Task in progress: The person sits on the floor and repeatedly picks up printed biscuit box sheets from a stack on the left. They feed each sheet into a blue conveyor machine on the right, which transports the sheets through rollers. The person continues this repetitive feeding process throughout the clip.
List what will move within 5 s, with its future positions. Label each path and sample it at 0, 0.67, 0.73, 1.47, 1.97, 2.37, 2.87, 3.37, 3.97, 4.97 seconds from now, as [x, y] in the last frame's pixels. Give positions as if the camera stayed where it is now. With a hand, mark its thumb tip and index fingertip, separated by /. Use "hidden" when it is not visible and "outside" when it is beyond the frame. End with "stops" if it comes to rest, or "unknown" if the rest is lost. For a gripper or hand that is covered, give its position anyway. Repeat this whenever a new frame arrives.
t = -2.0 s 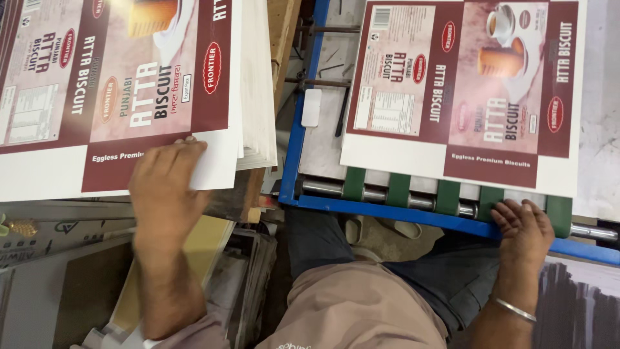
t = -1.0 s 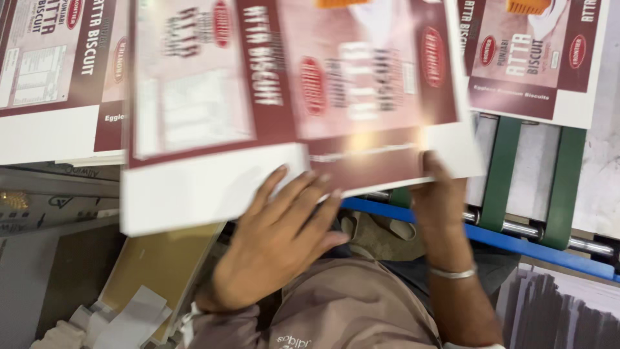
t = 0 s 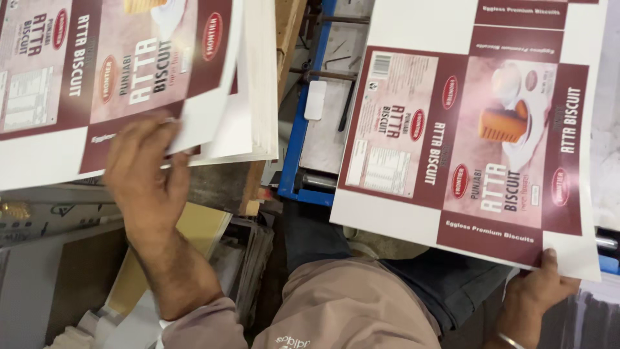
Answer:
printed biscuit box sheet: [470, 131] [478, 100] [477, 96] [491, 53] [491, 53] [491, 53] hidden hidden hidden hidden
printed biscuit box sheet: [108, 63] [113, 64] [112, 64] [70, 63] [256, 80] [446, 77] [466, 124] [478, 117] [477, 66] [477, 66]
printed biscuit box sheet: hidden hidden hidden [185, 87] [185, 87] [102, 68] [110, 66] [115, 56] [102, 67] [249, 80]
left hand: [191, 143]/[183, 119] [211, 149]/[198, 128] [212, 150]/[198, 128] [118, 130]/[118, 111] [349, 228]/[344, 184] [210, 151]/[204, 120] [207, 151]/[202, 124] [209, 137]/[200, 113] [183, 135]/[185, 114] [343, 248]/[340, 204]
right hand: [553, 250]/[566, 241] [554, 192]/[563, 187] [551, 189]/[558, 181] [526, 182]/[519, 175] [413, 161]/[414, 145] [552, 168]/[575, 162] [557, 234]/[575, 231] [562, 222]/[581, 223] [539, 209]/[532, 205] [430, 151]/[432, 128]

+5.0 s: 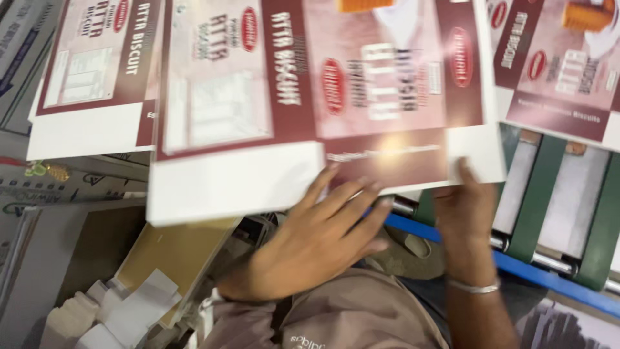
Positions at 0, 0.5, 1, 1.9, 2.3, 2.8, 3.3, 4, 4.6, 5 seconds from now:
printed biscuit box sheet: [320, 73] [516, 110] [503, 162] [521, 97] [568, 58] [568, 58] [568, 58] [568, 58] hidden hidden
printed biscuit box sheet: [97, 68] [171, 53] [182, 55] [171, 58] [162, 59] [357, 69] [521, 101] [512, 153] [530, 95] [544, 45]
printed biscuit box sheet: hidden hidden hidden hidden hidden [125, 35] [173, 34] [177, 26] [177, 28] [174, 31]
left hand: [375, 247]/[378, 203] [249, 139]/[251, 112] [249, 135]/[250, 115] [250, 139]/[244, 120] [224, 139]/[230, 109] [357, 216]/[352, 174] [255, 137]/[243, 110] [247, 133]/[236, 113] [246, 136]/[237, 115] [218, 130]/[215, 104]
right hand: [465, 165]/[469, 143] [610, 220]/outside [582, 291]/[601, 281] [579, 210]/[581, 201] [524, 203]/[514, 192] [472, 170]/[480, 155] [605, 210]/outside [579, 282]/[598, 280] [593, 208]/[595, 208] [552, 217]/[545, 211]

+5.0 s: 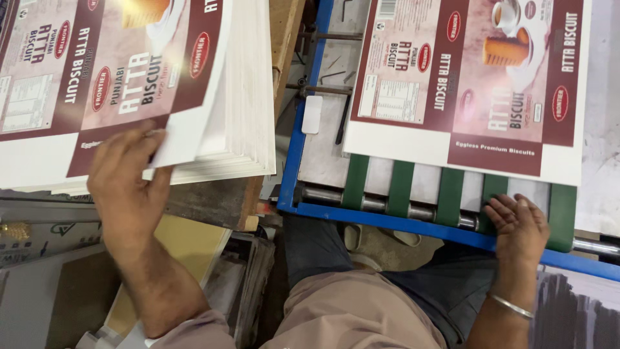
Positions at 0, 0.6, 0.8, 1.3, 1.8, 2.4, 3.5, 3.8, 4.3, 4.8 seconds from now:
printed biscuit box sheet: [102, 68] [198, 89] [259, 98] [483, 105] [468, 149] [471, 105] [439, 52] stops
printed biscuit box sheet: hidden [17, 90] [17, 90] [93, 66] [99, 60] [97, 69] [145, 96] [241, 100] [470, 93] [463, 144]
printed biscuit box sheet: hidden hidden hidden hidden hidden hidden outside outside [71, 76] [101, 61]
left hand: [176, 158]/[167, 133] [327, 199]/[326, 159] [342, 271]/[341, 219] [221, 151]/[197, 122] [217, 157]/[196, 132] [214, 154]/[196, 141] [306, 186]/[305, 149] [331, 245]/[315, 189] [214, 154]/[192, 124] [212, 148]/[195, 132]
right hand: [524, 199]/[517, 194] [380, 189]/[371, 164] [433, 167]/[437, 145] [583, 203]/[603, 204] [559, 264]/[578, 254] [560, 199]/[566, 196] [377, 197]/[363, 168] [448, 161]/[453, 141] [575, 186]/[593, 182] [563, 260]/[578, 249]

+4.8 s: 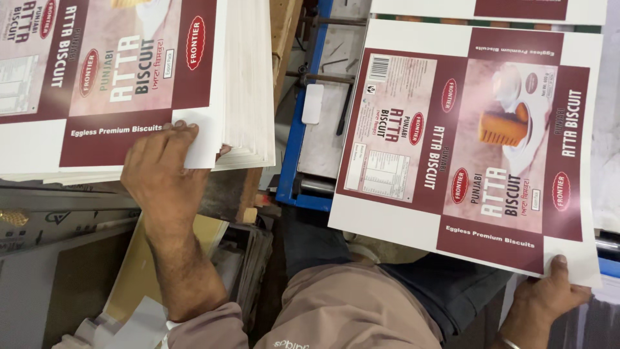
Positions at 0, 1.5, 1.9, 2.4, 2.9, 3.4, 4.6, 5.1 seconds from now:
printed biscuit box sheet: [465, 143] [469, 42] [469, 42] [469, 42] [469, 42] hidden hidden hidden
printed biscuit box sheet: [97, 58] [61, 69] [248, 77] [477, 84] [465, 137] [470, 103] [476, 38] [476, 38]
printed biscuit box sheet: hidden [193, 115] [193, 115] [70, 75] [91, 57] [93, 59] [196, 83] [427, 82]
printed biscuit box sheet: hidden hidden hidden hidden hidden hidden outside [71, 69]
left hand: [211, 147]/[193, 130] [159, 134]/[159, 105] [346, 226]/[330, 168] [201, 141]/[185, 110] [200, 148]/[187, 132] [191, 149]/[183, 139] [351, 223]/[341, 171] [203, 149]/[183, 114]
right hand: [559, 258]/[574, 246] [431, 180]/[423, 164] [418, 157]/[425, 133] [571, 187]/[585, 191] [559, 251]/[572, 237] [560, 197]/[570, 195] [378, 175]/[377, 153] [541, 175]/[559, 168]

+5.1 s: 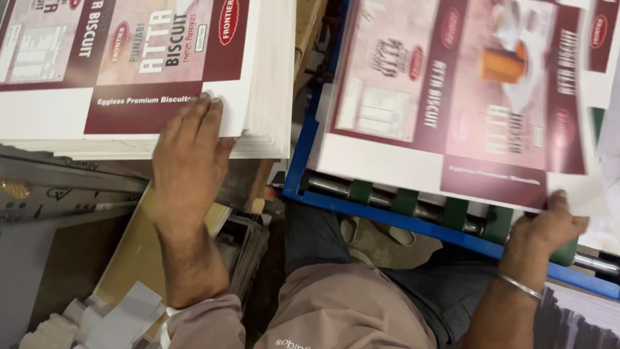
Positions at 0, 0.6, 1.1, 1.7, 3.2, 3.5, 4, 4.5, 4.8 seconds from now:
printed biscuit box sheet: [463, 87] [489, 153] [503, 120] [486, 13] [486, 13] [486, 13] hidden hidden hidden
printed biscuit box sheet: [121, 47] [131, 39] [134, 38] [123, 36] [484, 122] [483, 143] [501, 119] [532, 64] [532, 64]
printed biscuit box sheet: hidden hidden hidden hidden [132, 68] [128, 48] [137, 41] [129, 36] [125, 37]
left hand: [232, 136]/[217, 100] [221, 133]/[214, 122] [220, 137]/[213, 125] [188, 149]/[180, 111] [226, 125]/[224, 95] [229, 151]/[219, 111] [221, 151]/[216, 127] [173, 150]/[171, 113] [191, 128]/[183, 109]
right hand: [563, 191]/[583, 186] [571, 278]/[588, 269] [581, 227]/[588, 230] [526, 216]/[517, 209] [586, 243]/[591, 241] [564, 267]/[583, 255] [581, 228]/[589, 230] [502, 209]/[494, 201] [480, 202]/[471, 193]

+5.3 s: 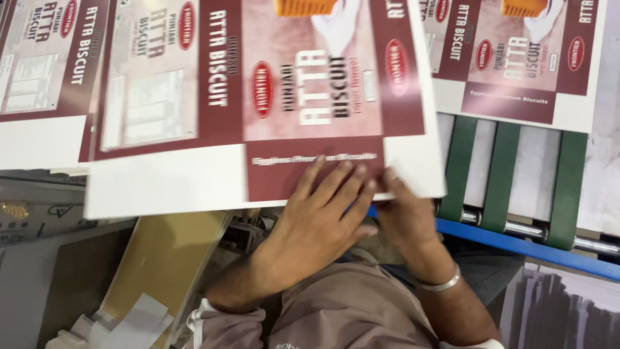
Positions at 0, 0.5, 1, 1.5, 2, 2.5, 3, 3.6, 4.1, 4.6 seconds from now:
printed biscuit box sheet: [257, 78] [470, 85] [484, 141] [490, 122] [511, 66] [511, 66] [511, 66] [511, 66] [511, 66] hidden
printed biscuit box sheet: [50, 68] [110, 56] [113, 54] [117, 51] [119, 55] [111, 51] [289, 77] [482, 104] [472, 150] [480, 112]
printed biscuit box sheet: hidden hidden hidden hidden hidden [207, 107] [207, 107] [107, 64] [116, 54] [121, 57]
left hand: [359, 226]/[357, 181] [220, 153]/[214, 126] [213, 169]/[208, 135] [213, 152]/[198, 128] [193, 157]/[184, 128] [158, 125]/[154, 108] [358, 233]/[350, 187] [217, 154]/[210, 126] [200, 150]/[198, 127] [200, 154]/[199, 131]
right hand: [397, 172]/[394, 154] [555, 190]/[571, 186] [557, 261]/[571, 254] [560, 229]/[572, 234] [514, 211]/[505, 205] [470, 196]/[462, 184] [438, 166]/[444, 147] [574, 207]/[593, 210] [561, 264]/[575, 252] [543, 207]/[547, 201]

